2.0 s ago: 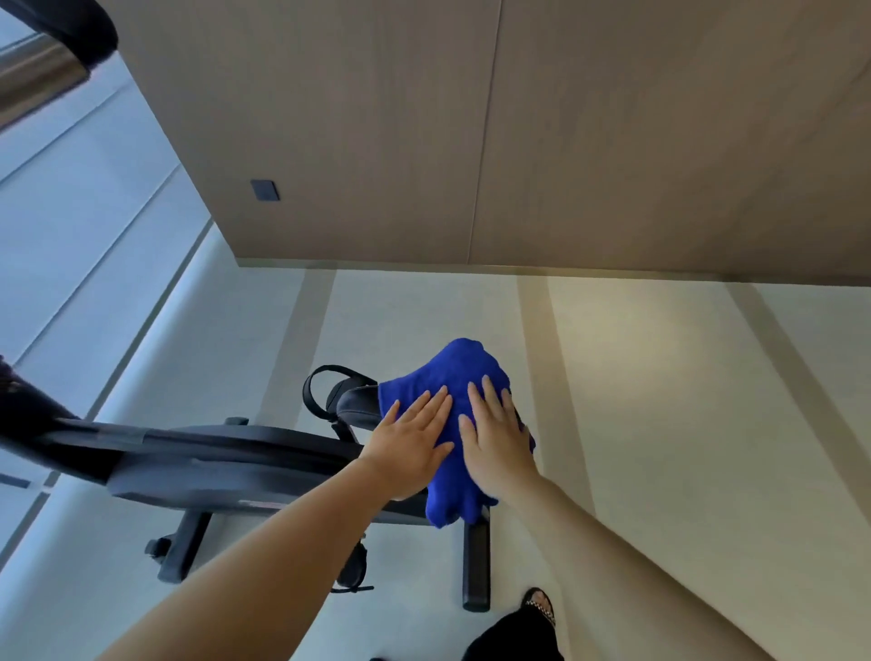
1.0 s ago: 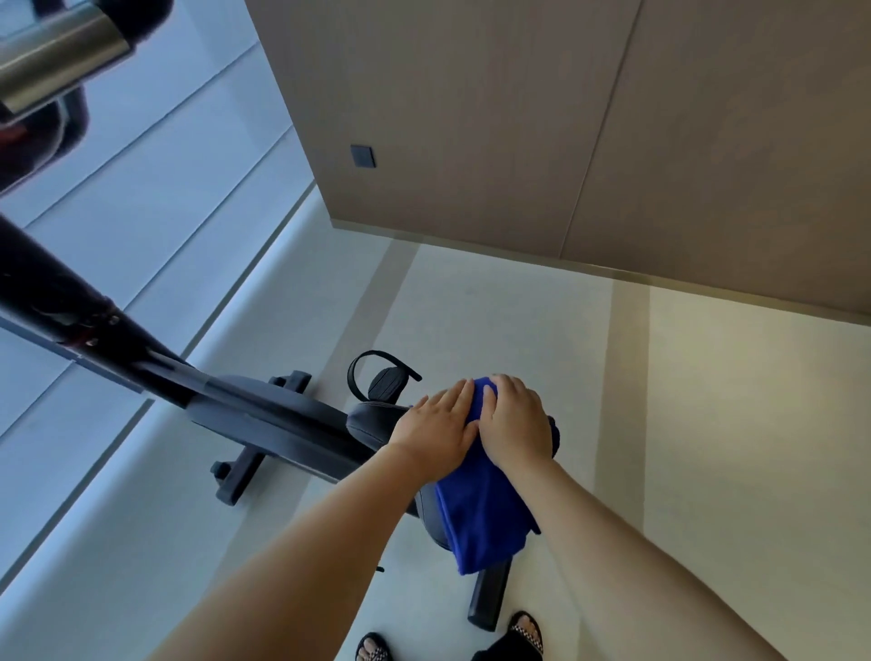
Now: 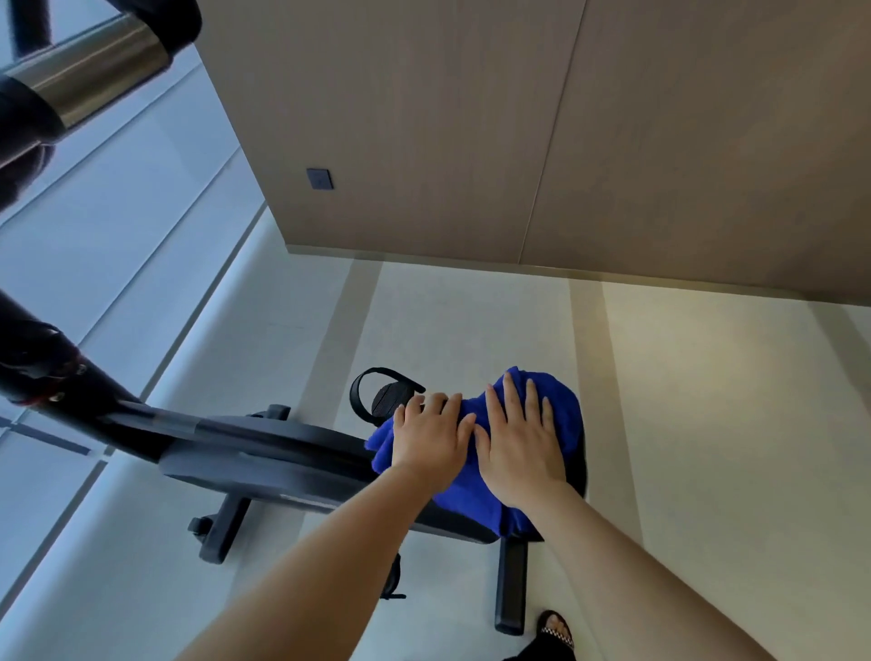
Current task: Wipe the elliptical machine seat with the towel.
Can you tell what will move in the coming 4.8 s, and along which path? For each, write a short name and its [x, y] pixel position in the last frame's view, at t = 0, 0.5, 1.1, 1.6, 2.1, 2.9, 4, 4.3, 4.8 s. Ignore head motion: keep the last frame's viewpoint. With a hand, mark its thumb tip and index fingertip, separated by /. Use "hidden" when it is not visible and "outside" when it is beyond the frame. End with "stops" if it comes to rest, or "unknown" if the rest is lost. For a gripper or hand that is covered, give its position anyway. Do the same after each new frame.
blue towel: [479, 447] [481, 443] [535, 458] [540, 451] [532, 459] [528, 459] [479, 455] [515, 469] [524, 458]
left hand: [466, 413]/[456, 397] [464, 400]/[458, 413] [586, 494]/[537, 449] [571, 460]/[538, 420] [547, 413]/[521, 379] [531, 456]/[520, 404] [465, 453]/[473, 405] [526, 524]/[538, 465] [506, 462]/[504, 411]
right hand: [476, 421]/[494, 381] [475, 403]/[476, 388] [579, 493]/[558, 440] [565, 453]/[546, 407] [546, 404]/[530, 370] [538, 443]/[564, 403] [469, 467]/[496, 413] [546, 521]/[560, 460] [519, 476]/[548, 432]

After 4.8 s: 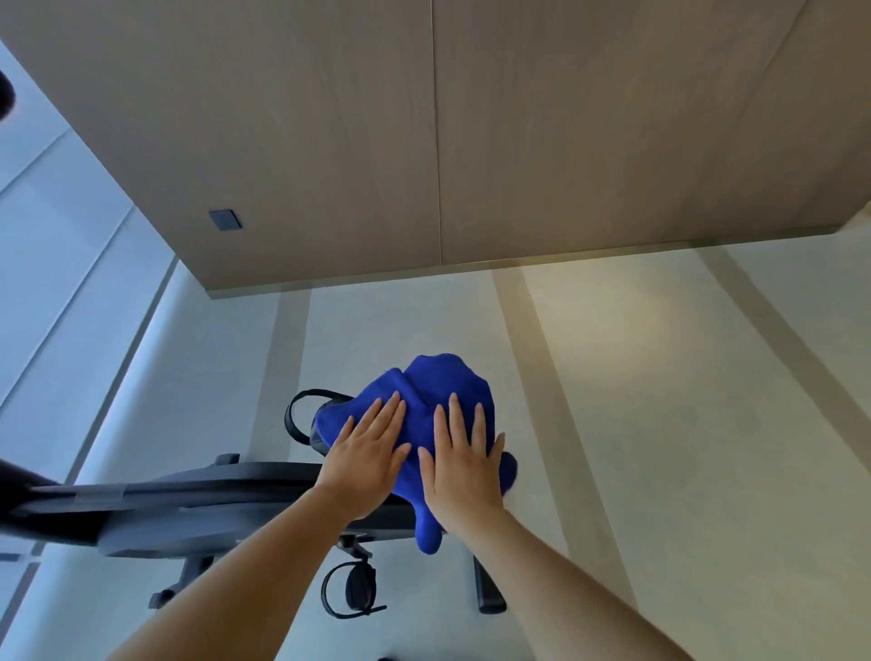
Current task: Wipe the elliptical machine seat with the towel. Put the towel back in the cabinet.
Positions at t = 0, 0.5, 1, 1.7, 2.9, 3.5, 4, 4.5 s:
blue towel: [422, 433] [424, 440] [426, 432] [386, 438] outside outside outside outside
left hand: [406, 441]/[398, 396] [419, 399]/[410, 363] [371, 422]/[386, 402] [403, 470]/[413, 415] outside outside outside outside
right hand: [420, 451]/[441, 406] [428, 397]/[442, 360] [400, 434]/[407, 415] [405, 470]/[399, 442] outside outside outside outside

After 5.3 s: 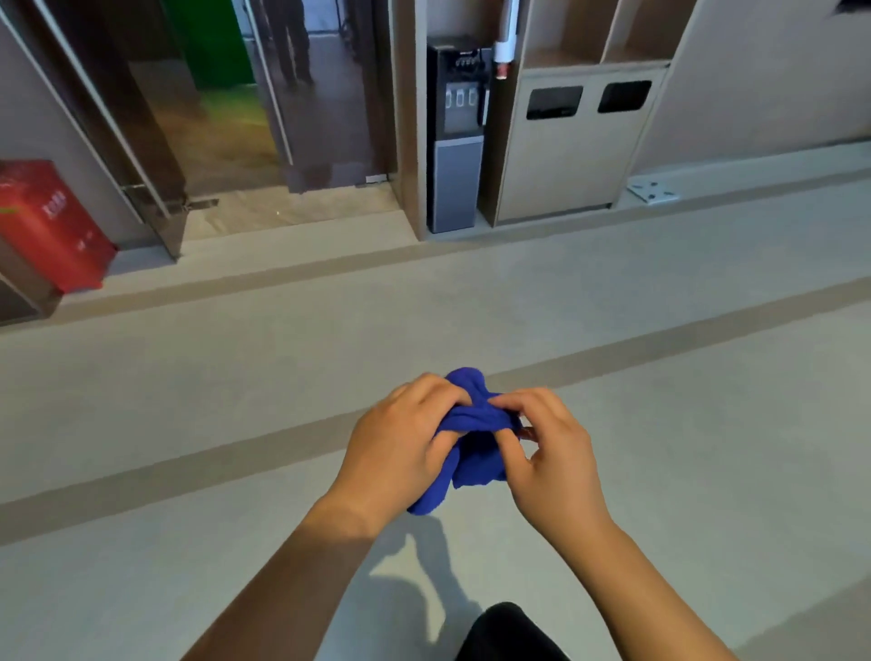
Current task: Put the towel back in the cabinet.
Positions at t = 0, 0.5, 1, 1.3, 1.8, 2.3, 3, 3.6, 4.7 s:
blue towel: [467, 436] [548, 208] [562, 136] [578, 95] [616, 74] [641, 57] [648, 30] [641, 39] [629, 48]
left hand: [457, 422]/[471, 410] [539, 194]/[556, 188] [559, 127]/[566, 119] [573, 91]/[584, 83] [612, 70]/[620, 64] [641, 47]/[646, 42] [648, 17]/[653, 14] [634, 37]/[636, 28] [633, 54]/[627, 48]
right hand: [500, 426]/[487, 410] [562, 207]/[559, 194] [575, 134]/[568, 116] [587, 101]/[584, 90] [621, 78]/[620, 70] [647, 52]/[646, 44] [650, 31]/[650, 24] [642, 33]/[638, 26] [637, 53]/[632, 49]

